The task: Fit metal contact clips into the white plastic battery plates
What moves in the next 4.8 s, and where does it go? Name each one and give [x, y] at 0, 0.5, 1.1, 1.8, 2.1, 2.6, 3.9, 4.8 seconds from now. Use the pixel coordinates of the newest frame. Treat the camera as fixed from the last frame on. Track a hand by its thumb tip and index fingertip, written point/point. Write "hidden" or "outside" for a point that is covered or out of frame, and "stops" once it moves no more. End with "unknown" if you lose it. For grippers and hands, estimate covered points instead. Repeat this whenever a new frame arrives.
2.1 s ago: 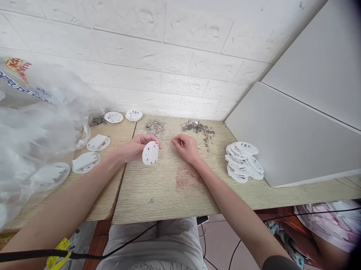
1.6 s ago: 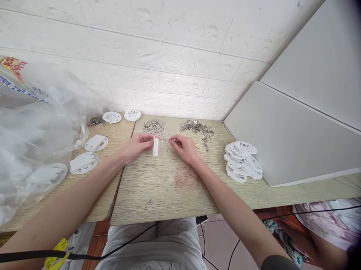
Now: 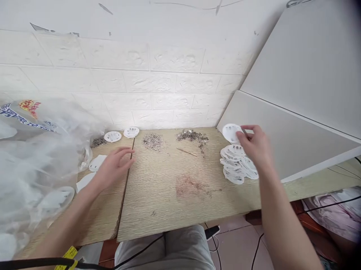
round white plastic battery plate: [232, 133] [241, 151] stops
round white plastic battery plate: [98, 163] [121, 163] [152, 163] [166, 158] [165, 159] [157, 160] stops
metal tweezers: [246, 134] [255, 149] hidden hidden hidden [176, 149] [177, 152] [172, 155]
right hand: [237, 133]/[240, 128] [246, 150]/[248, 151] [216, 130]/[209, 139] [192, 141]/[191, 141] [192, 140]/[190, 140] [169, 150]/[167, 151] [164, 155]/[165, 155] [165, 155]/[160, 153]

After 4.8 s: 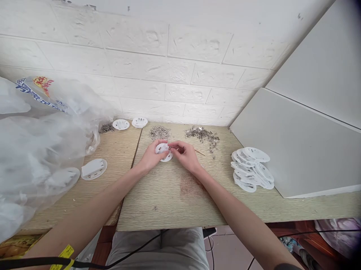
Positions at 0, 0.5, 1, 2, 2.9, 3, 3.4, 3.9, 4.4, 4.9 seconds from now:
metal tweezers: [179, 150] [181, 147] [181, 147] [188, 146] [183, 148] [182, 148] [183, 149] [180, 152] stops
left hand: [171, 151]/[168, 144] [170, 153]/[169, 139] [170, 154]/[171, 141] [170, 153]/[168, 144] [162, 152]/[170, 150] [162, 151]/[169, 151] [162, 152]/[169, 151] [161, 155]/[169, 152] stops
right hand: [172, 149]/[167, 146] [175, 147]/[172, 146] [175, 146]/[175, 146] [173, 144]/[174, 145] [171, 149]/[172, 149] [170, 149]/[171, 150] [171, 149]/[172, 149] [171, 151]/[169, 153] stops

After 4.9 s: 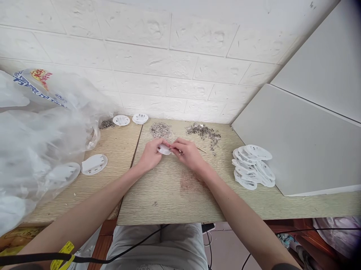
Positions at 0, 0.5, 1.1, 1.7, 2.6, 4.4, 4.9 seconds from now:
metal tweezers: [179, 151] [180, 148] [191, 142] [181, 144] [187, 144] [177, 148] [177, 148]
large stacked white boxes: [316, 111] [316, 111] [316, 111] [316, 111] [316, 111] [316, 111] [345, 111]
left hand: [159, 153]/[170, 148] [163, 151]/[172, 146] [168, 147]/[170, 145] [172, 144]/[172, 143] [174, 146]/[174, 148] [161, 144]/[163, 135] [162, 144]/[163, 135]
right hand: [172, 148]/[168, 151] [171, 150]/[169, 151] [177, 142]/[177, 142] [174, 143]/[174, 145] [171, 149]/[174, 144] unknown

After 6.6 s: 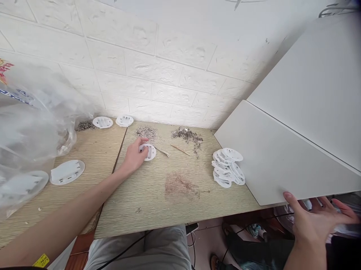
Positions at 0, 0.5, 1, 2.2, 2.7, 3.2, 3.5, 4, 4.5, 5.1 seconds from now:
large stacked white boxes: [301, 133] [304, 135] [304, 136] [257, 124] stops
left hand: [146, 148]/[148, 141] [147, 148]/[149, 140] [147, 148]/[149, 141] [152, 150]/[152, 142] [152, 151]/[151, 144] [151, 152]/[149, 144] [152, 149]/[149, 143] [152, 150]/[149, 141] [153, 148]/[152, 146] [153, 151]/[153, 148]
right hand: [276, 194]/[333, 201] [278, 196]/[335, 202] [252, 195]/[289, 198] [141, 212]/[140, 209] unknown

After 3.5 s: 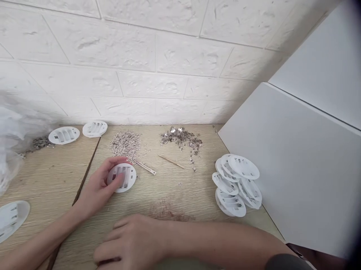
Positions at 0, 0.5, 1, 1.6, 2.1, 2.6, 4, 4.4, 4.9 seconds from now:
round white plastic battery plate: [122, 177] [120, 179] [122, 180] [123, 181] [119, 186] [118, 178] [120, 177] [124, 180] [123, 172]
thin wooden stick: [171, 162] [171, 162] [171, 162] [171, 162] hidden hidden [132, 174] [142, 168] [140, 169]
left hand: [127, 172]/[126, 161] [125, 175]/[123, 159] [126, 172]/[129, 166] [127, 176]/[131, 167] [125, 181]/[125, 179] [122, 178]/[121, 176] [124, 177]/[125, 174] [125, 175]/[131, 166] [116, 175]/[131, 163]
right hand: outside [139, 163]/[135, 163] [147, 164]/[142, 163] [138, 168]/[133, 167] [148, 161]/[147, 163] [157, 158]/[156, 162] [126, 181]/[127, 174] [131, 171]/[137, 169] [137, 166]/[139, 173]

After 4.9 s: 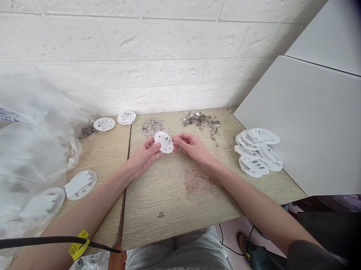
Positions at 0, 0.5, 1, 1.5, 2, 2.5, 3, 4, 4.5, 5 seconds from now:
right hand: [173, 138]/[174, 146] [172, 143]/[172, 147] [173, 144]/[175, 150] [173, 144]/[178, 151] [174, 142]/[177, 147] [173, 142]/[177, 149] [175, 140]/[177, 146] [173, 144]/[178, 150] stops

